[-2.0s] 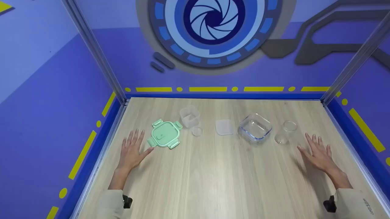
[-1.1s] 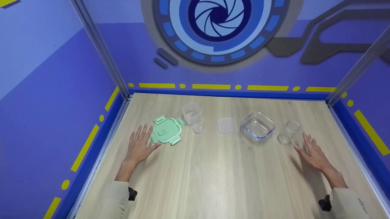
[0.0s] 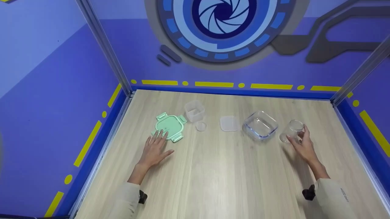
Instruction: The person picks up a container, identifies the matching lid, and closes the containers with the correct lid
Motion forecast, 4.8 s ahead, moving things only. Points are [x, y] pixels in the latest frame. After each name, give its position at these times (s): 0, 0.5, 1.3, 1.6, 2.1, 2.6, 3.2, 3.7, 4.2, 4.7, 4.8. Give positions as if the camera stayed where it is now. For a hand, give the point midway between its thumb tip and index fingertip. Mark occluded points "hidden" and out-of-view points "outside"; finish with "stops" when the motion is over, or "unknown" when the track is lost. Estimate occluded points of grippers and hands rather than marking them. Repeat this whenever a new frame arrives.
clear cylindrical jar: [291, 132] [291, 132] [291, 135] [285, 131] [248, 145] [227, 158] [228, 157] [228, 152] stops
right hand: [298, 132] [295, 134] [294, 135] [286, 134] [251, 147] [230, 159] [231, 159] [232, 155] stops

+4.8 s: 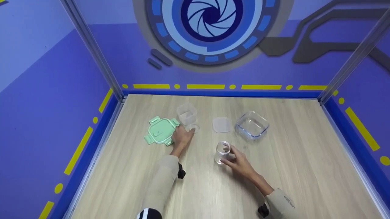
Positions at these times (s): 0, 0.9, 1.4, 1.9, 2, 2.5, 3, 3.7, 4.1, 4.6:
small round translucent lid: [194, 129] [197, 132] [206, 140] [208, 146] [209, 146] [219, 146] stops
left hand: [192, 131] [201, 135] [209, 142] [212, 148] [213, 148] [224, 147] [226, 148] stops

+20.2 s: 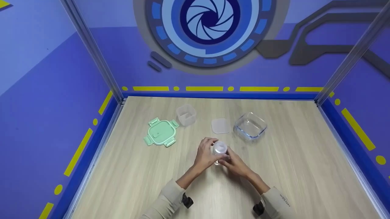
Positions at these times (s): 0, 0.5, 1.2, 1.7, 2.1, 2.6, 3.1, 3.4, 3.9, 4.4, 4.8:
clear cylindrical jar: [219, 154] [219, 154] [219, 154] [220, 154] [221, 155] [234, 155] [267, 143] [286, 133] [299, 131] stops
small round translucent lid: [220, 147] [220, 147] [221, 147] [220, 147] [222, 149] [237, 148] [271, 136] [290, 126] [303, 125] stops
left hand: [225, 150] [225, 150] [225, 151] [224, 150] [215, 146] [193, 145] [189, 146] [187, 147] stops
right hand: [221, 155] [219, 156] [220, 155] [220, 155] [221, 156] [235, 157] [267, 146] [285, 136] [297, 134] [300, 133] [301, 133]

